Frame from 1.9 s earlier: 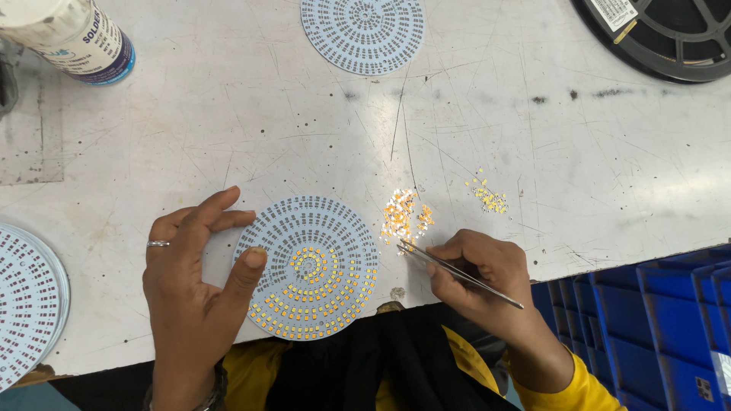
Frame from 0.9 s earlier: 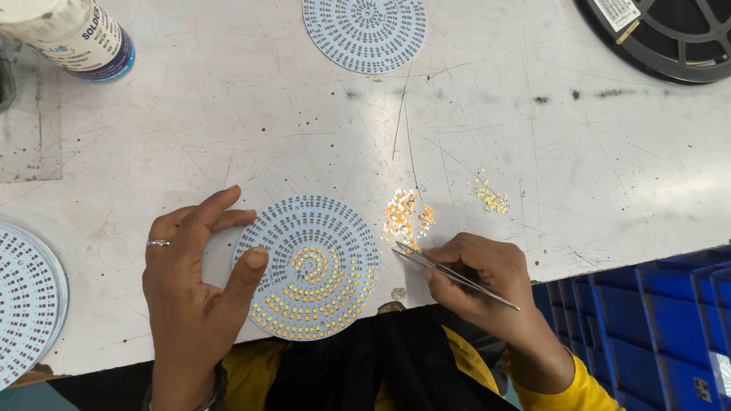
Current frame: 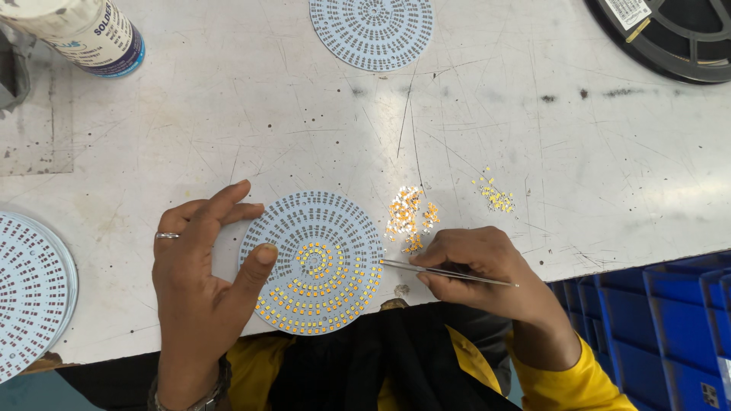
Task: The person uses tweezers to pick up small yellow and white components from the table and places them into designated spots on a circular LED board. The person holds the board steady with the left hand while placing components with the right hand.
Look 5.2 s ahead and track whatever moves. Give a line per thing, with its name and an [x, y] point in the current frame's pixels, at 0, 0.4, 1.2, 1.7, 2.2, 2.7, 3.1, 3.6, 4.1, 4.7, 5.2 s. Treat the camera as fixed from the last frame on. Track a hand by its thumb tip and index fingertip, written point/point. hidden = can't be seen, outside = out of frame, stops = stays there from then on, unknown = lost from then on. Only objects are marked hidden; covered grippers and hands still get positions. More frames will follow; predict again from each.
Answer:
metal tweezers: [449, 274] [476, 270] [465, 273] [465, 272] [431, 290] [460, 272] [453, 269] [460, 270] [463, 274] [449, 284] [443, 281]
left hand: [282, 245]/[245, 188] [279, 244]/[242, 190] [277, 243]/[241, 189] [280, 244]/[244, 188] [290, 252]/[254, 189] [292, 252]/[253, 189] [289, 251]/[253, 190] [291, 251]/[254, 190] [291, 249]/[254, 189] [298, 252]/[261, 187] [304, 259]/[262, 186]
right hand: [422, 280]/[418, 266] [443, 270]/[444, 264] [436, 271]/[440, 263] [437, 272]/[438, 262] [400, 295]/[403, 283] [430, 265]/[432, 257] [426, 265]/[429, 253] [433, 265]/[438, 255] [432, 265]/[436, 260] [421, 286]/[425, 276] [414, 284]/[415, 273]

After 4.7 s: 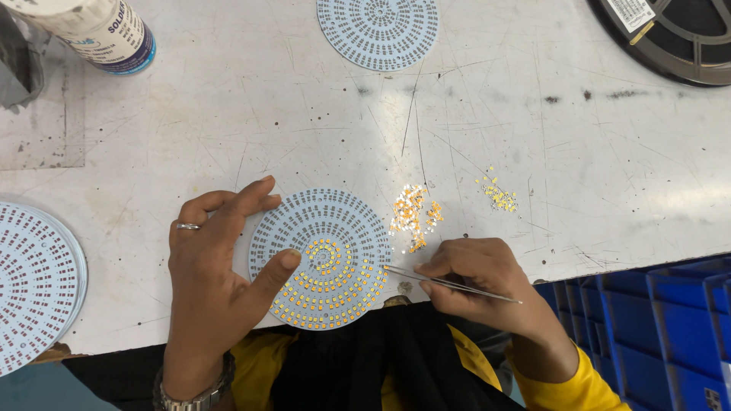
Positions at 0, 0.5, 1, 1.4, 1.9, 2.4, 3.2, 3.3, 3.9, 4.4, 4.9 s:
metal tweezers: [452, 285] [446, 282] [438, 286] [462, 269] [467, 256] [470, 254] [488, 293] [484, 294] [480, 285] [441, 276] [437, 281]
left hand: [303, 252]/[266, 186] [308, 258]/[268, 185] [308, 262]/[268, 187] [309, 264]/[267, 187] [303, 267]/[261, 190] [304, 267]/[262, 190] [305, 265]/[264, 187] [302, 264]/[261, 185] [301, 262]/[259, 188] [318, 258]/[272, 170] [333, 260]/[286, 171]
right hand: [424, 287]/[428, 277] [417, 285]/[418, 274] [411, 290]/[415, 277] [436, 264]/[440, 257] [441, 251]/[445, 241] [443, 249]/[446, 238] [458, 282]/[466, 273] [456, 286]/[464, 273] [453, 278]/[462, 267] [415, 280]/[415, 268] [406, 284]/[414, 272]

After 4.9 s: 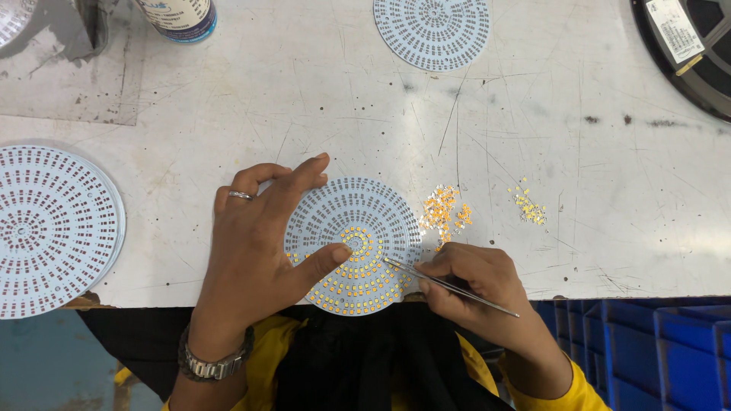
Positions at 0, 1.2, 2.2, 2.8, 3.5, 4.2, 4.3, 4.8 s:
metal tweezers: [451, 288] [471, 276] [510, 263] [506, 268] [501, 269] [466, 306] [464, 305] [471, 298]
round LED board partly filled with yellow chips: [353, 245] [352, 245] [338, 262] [326, 269] [327, 269] [345, 248] stops
left hand: [356, 252]/[320, 159] [354, 249]/[320, 160] [324, 268]/[291, 184] [307, 270]/[278, 193] [306, 274]/[278, 192] [336, 247]/[304, 164] [336, 246]/[305, 164] [331, 249]/[302, 170]
right hand: [420, 287]/[429, 276] [447, 277]/[445, 263] [482, 254]/[486, 242] [479, 258]/[483, 246] [476, 258]/[481, 247] [434, 302]/[442, 294] [433, 301]/[441, 294] [442, 297]/[444, 289]

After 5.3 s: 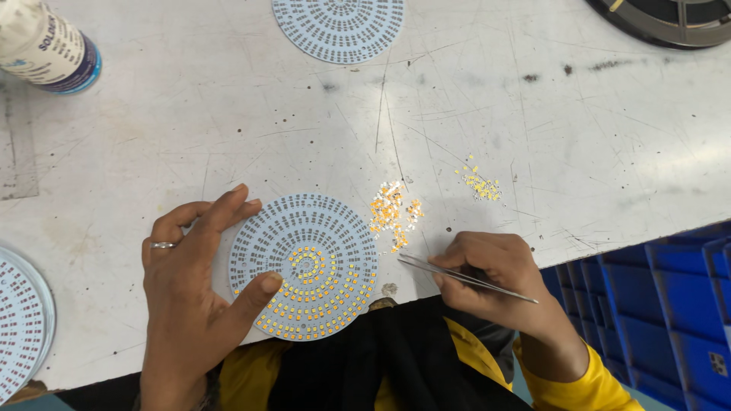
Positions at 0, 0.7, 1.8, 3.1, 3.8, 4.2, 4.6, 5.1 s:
metal tweezers: [468, 280] [505, 246] [473, 270] [436, 293] [499, 256] [472, 265] [468, 256] [472, 250]
left hand: [287, 270]/[241, 193] [270, 277]/[225, 201] [273, 289]/[223, 204] [292, 268]/[244, 189] [283, 269]/[235, 191] [269, 273]/[222, 192] [275, 268]/[227, 189] [276, 267]/[229, 191]
right hand: [437, 278]/[443, 270] [474, 234]/[474, 228] [443, 265]/[449, 249] [404, 297]/[406, 286] [468, 253]/[471, 242] [446, 265]/[450, 252] [441, 254]/[444, 241] [443, 247]/[447, 234]

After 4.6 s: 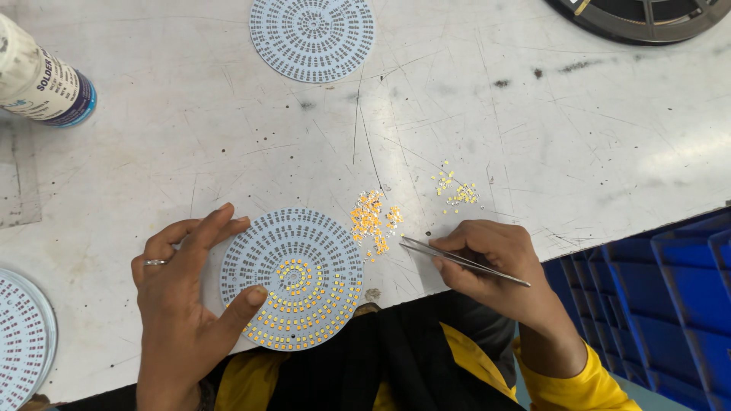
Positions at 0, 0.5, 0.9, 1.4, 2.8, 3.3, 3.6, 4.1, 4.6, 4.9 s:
metal tweezers: [465, 261] [469, 256] [463, 263] [432, 288] [465, 246] [422, 275] [427, 259] [458, 260] [459, 262] [450, 253]
round LED board partly filled with yellow chips: [291, 279] [292, 278] [296, 275] [299, 274] [291, 286] [312, 284] [316, 279] [320, 274] stops
left hand: [273, 283]/[226, 209] [274, 282]/[227, 211] [279, 279]/[231, 204] [288, 277]/[239, 204] [274, 297]/[225, 216] [292, 287]/[260, 206] [304, 276]/[265, 197] [316, 273]/[274, 192] stops
right hand: [437, 262]/[440, 248] [440, 254]/[443, 241] [433, 264]/[432, 252] [401, 293]/[404, 286] [440, 247]/[439, 232] [399, 286]/[395, 275] [403, 272]/[399, 260] [435, 271]/[435, 261] [436, 272]/[434, 262] [427, 267]/[420, 253]

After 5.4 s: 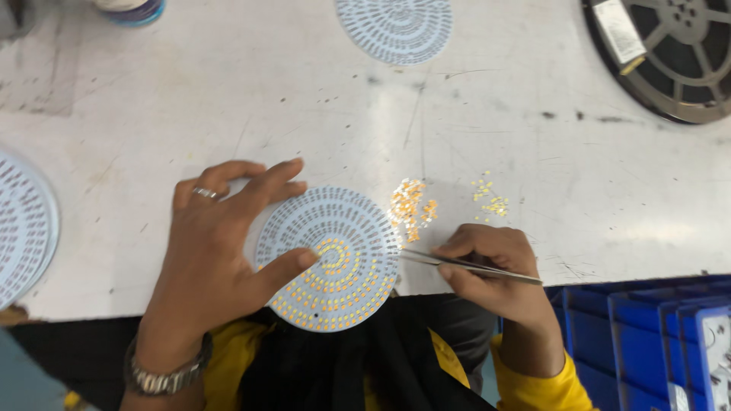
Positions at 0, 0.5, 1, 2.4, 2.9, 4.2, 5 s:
metal tweezers: [471, 266] [454, 283] [452, 279] [468, 303] [455, 322] [409, 322] [413, 323]
round LED board partly filled with yellow chips: [328, 259] [319, 266] [317, 263] [316, 262] [309, 263] [319, 255] [319, 256]
left hand: [322, 255]/[295, 162] [306, 264]/[277, 173] [303, 259]/[274, 172] [302, 256]/[273, 169] [294, 254]/[262, 173] [308, 244]/[283, 160] [311, 249]/[281, 166]
right hand: [438, 267]/[442, 256] [424, 277]/[431, 266] [423, 273]/[427, 262] [439, 290]/[448, 286] [433, 296]/[447, 297] [383, 308]/[394, 301] [382, 309]/[393, 300]

